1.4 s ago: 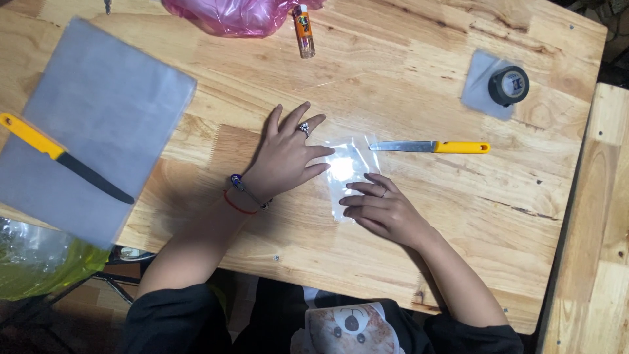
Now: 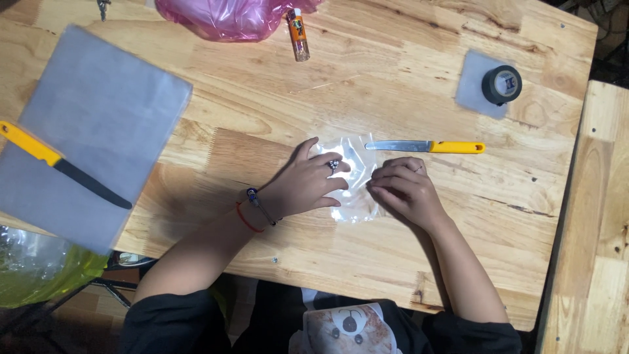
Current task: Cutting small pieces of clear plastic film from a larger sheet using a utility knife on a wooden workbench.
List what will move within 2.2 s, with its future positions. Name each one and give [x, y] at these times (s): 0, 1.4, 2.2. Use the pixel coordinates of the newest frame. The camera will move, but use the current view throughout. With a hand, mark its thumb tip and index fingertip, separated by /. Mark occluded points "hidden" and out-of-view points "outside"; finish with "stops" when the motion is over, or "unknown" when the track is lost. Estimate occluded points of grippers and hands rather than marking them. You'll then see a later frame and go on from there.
yellow-handled knife with silver blade: [426, 147] [426, 146] [439, 139]
left hand: [339, 205]/[342, 187] [336, 194]/[338, 164] [334, 186]/[346, 149]
right hand: [371, 190]/[371, 185] [392, 175]/[393, 158] [355, 207]/[354, 192]

